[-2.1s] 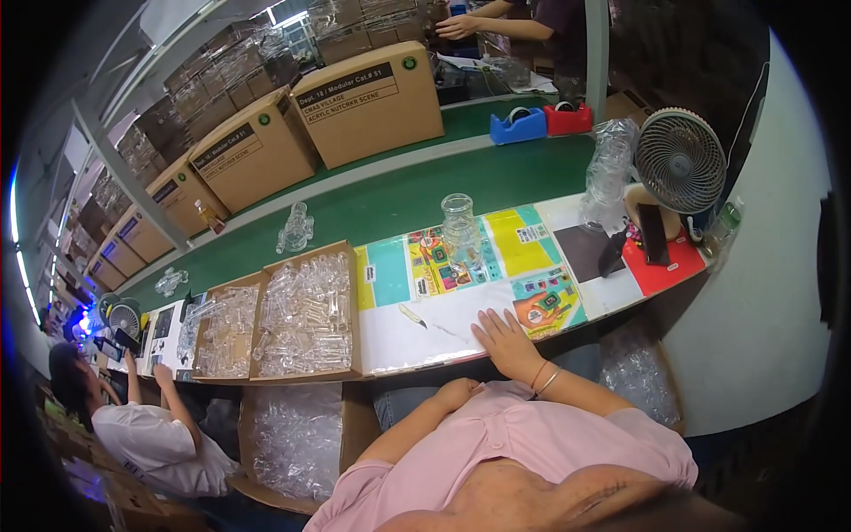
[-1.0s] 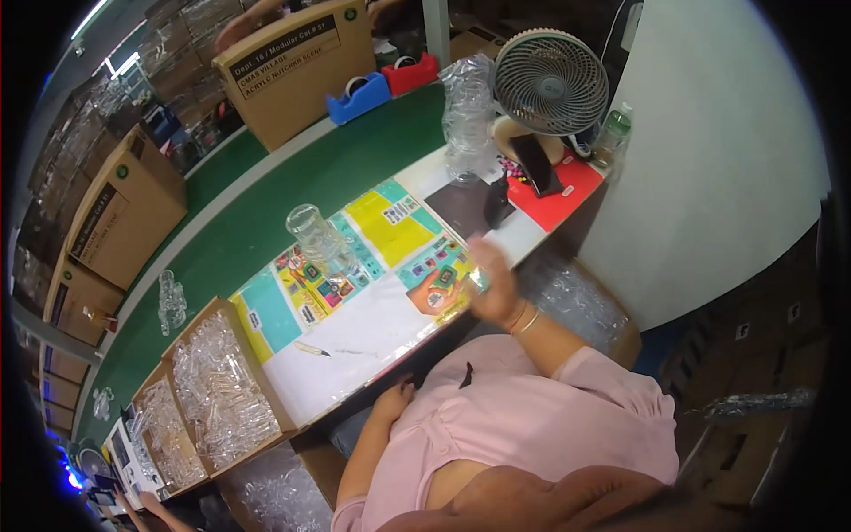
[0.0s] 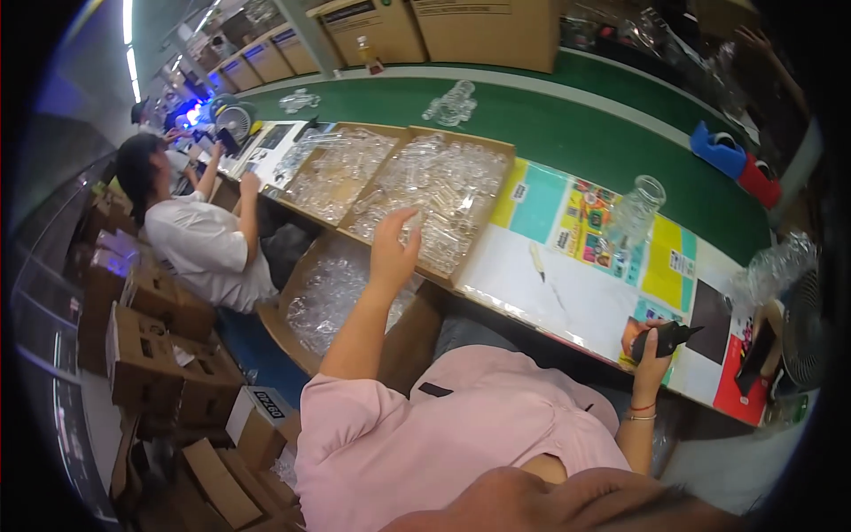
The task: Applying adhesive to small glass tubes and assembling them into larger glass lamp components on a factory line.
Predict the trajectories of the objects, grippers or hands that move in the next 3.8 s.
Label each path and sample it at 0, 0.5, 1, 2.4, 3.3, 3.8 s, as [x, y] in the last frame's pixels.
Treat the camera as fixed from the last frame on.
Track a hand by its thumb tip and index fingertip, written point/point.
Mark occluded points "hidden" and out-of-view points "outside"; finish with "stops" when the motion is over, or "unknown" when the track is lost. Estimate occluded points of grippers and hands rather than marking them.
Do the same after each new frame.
black glue bottle: [662, 340] [641, 336] [648, 337] [611, 351] [741, 328] [655, 375]
small clear glass tube: hidden hidden [357, 141] [579, 300] [598, 330] [594, 335]
left hand: [415, 229]/[413, 215] [363, 174]/[359, 171] [360, 149]/[358, 146] [559, 315]/[563, 291] [566, 355]/[572, 323] [559, 361]/[565, 329]
right hand: [651, 332]/[653, 325] [625, 331]/[639, 320] [630, 330]/[650, 316] [598, 375]/[627, 337] [759, 349]/[750, 329] [658, 388]/[680, 354]

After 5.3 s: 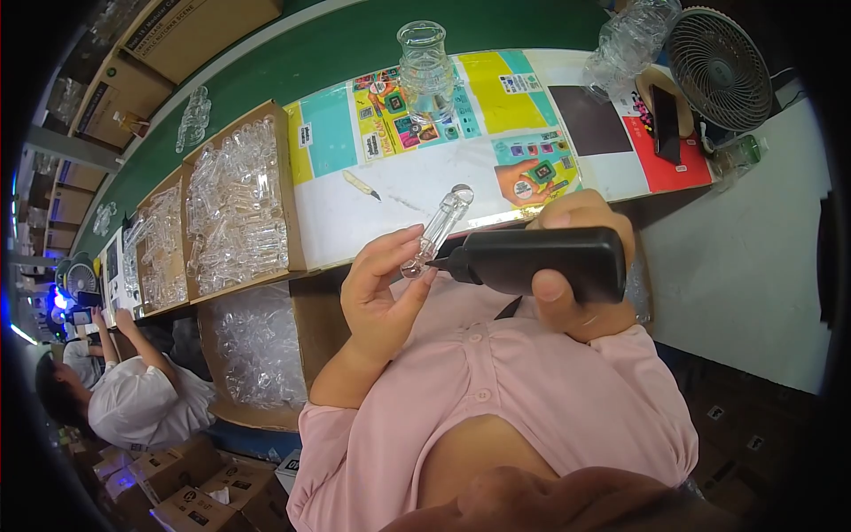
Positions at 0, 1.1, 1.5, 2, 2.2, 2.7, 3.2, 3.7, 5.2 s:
black glue bottle: [535, 262] [525, 342] [522, 341] [531, 314] [543, 283] [527, 151] [559, 153] [557, 150] [563, 313]
small clear glass tube: [437, 230] [429, 279] [417, 268] [426, 264] [425, 259] [409, 199] [366, 131] [355, 137] [355, 137]
left hand: [432, 276]/[417, 244] [415, 290]/[403, 246] [418, 290]/[396, 250] [421, 283]/[393, 248] [423, 277]/[394, 244] [395, 189]/[382, 170] [367, 124]/[354, 115] [223, 237]/[210, 232] [454, 283]/[433, 247]
right hand: [523, 283]/[553, 219] [503, 379]/[557, 338] [497, 371]/[556, 338] [517, 358]/[570, 300] [539, 313]/[577, 245] [549, 128]/[531, 130] [572, 136]/[557, 135] [569, 131]/[555, 139] [553, 348]/[600, 280]

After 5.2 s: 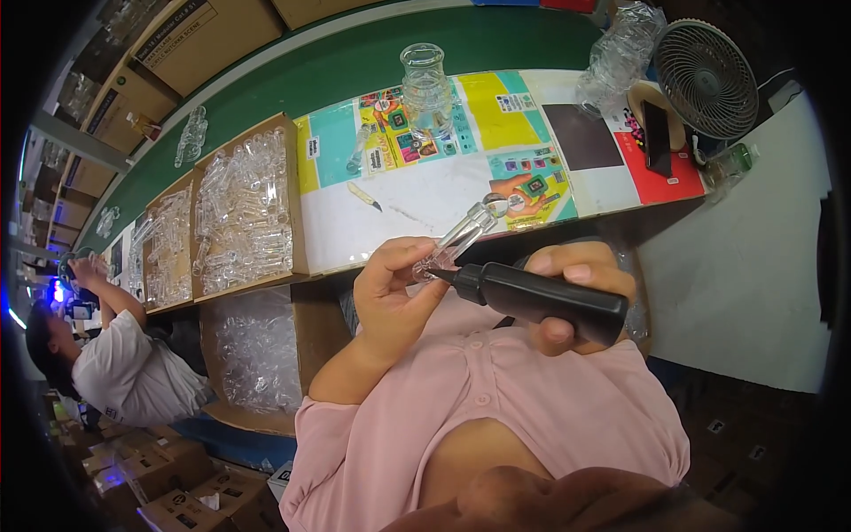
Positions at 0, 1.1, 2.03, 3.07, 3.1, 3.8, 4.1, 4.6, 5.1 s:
black glue bottle: [543, 299] [521, 304] [505, 346] [502, 198] [504, 191] [628, 147] stops
small clear glass tube: [460, 237] [436, 239] [443, 278] [412, 237] [412, 237] [429, 218] [441, 212] [435, 208] [456, 231]
left hand: [447, 283]/[427, 247] [432, 271]/[420, 240] [427, 295]/[408, 256] [411, 261]/[392, 244] [413, 259]/[393, 241] [426, 232]/[412, 200] [436, 218]/[419, 188] [431, 209]/[411, 185] [444, 222]/[442, 209]
right hand: [535, 334]/[576, 268] [500, 327]/[543, 274] [490, 381]/[539, 341] [532, 192]/[515, 175] [533, 175]/[514, 168] [629, 153]/[619, 147] [629, 155]/[617, 148] [644, 175]/[607, 143] [476, 220]/[462, 193]

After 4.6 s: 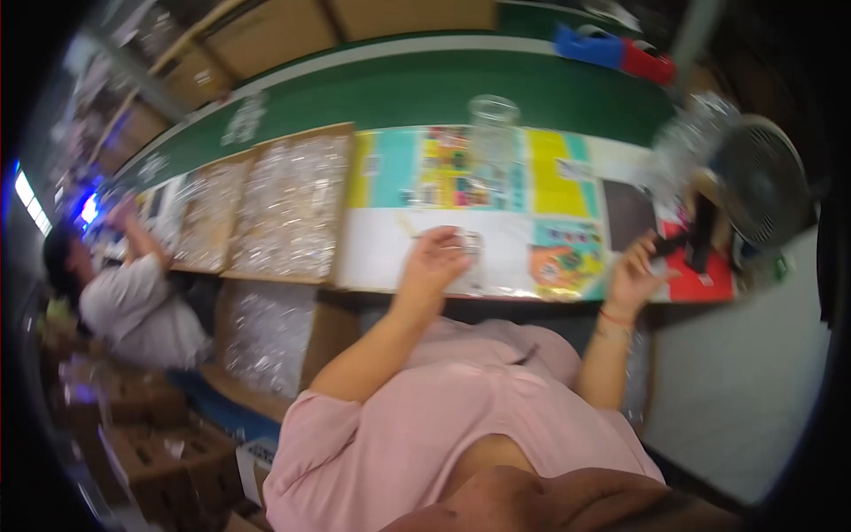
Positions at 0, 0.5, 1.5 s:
small clear glass tube: [471, 259] [485, 285] [515, 250]
left hand: [467, 260]/[454, 230] [476, 275]/[478, 260] [459, 265]/[453, 250]
right hand: [679, 270]/[651, 231] [506, 281]/[500, 250] [514, 237]/[501, 221]

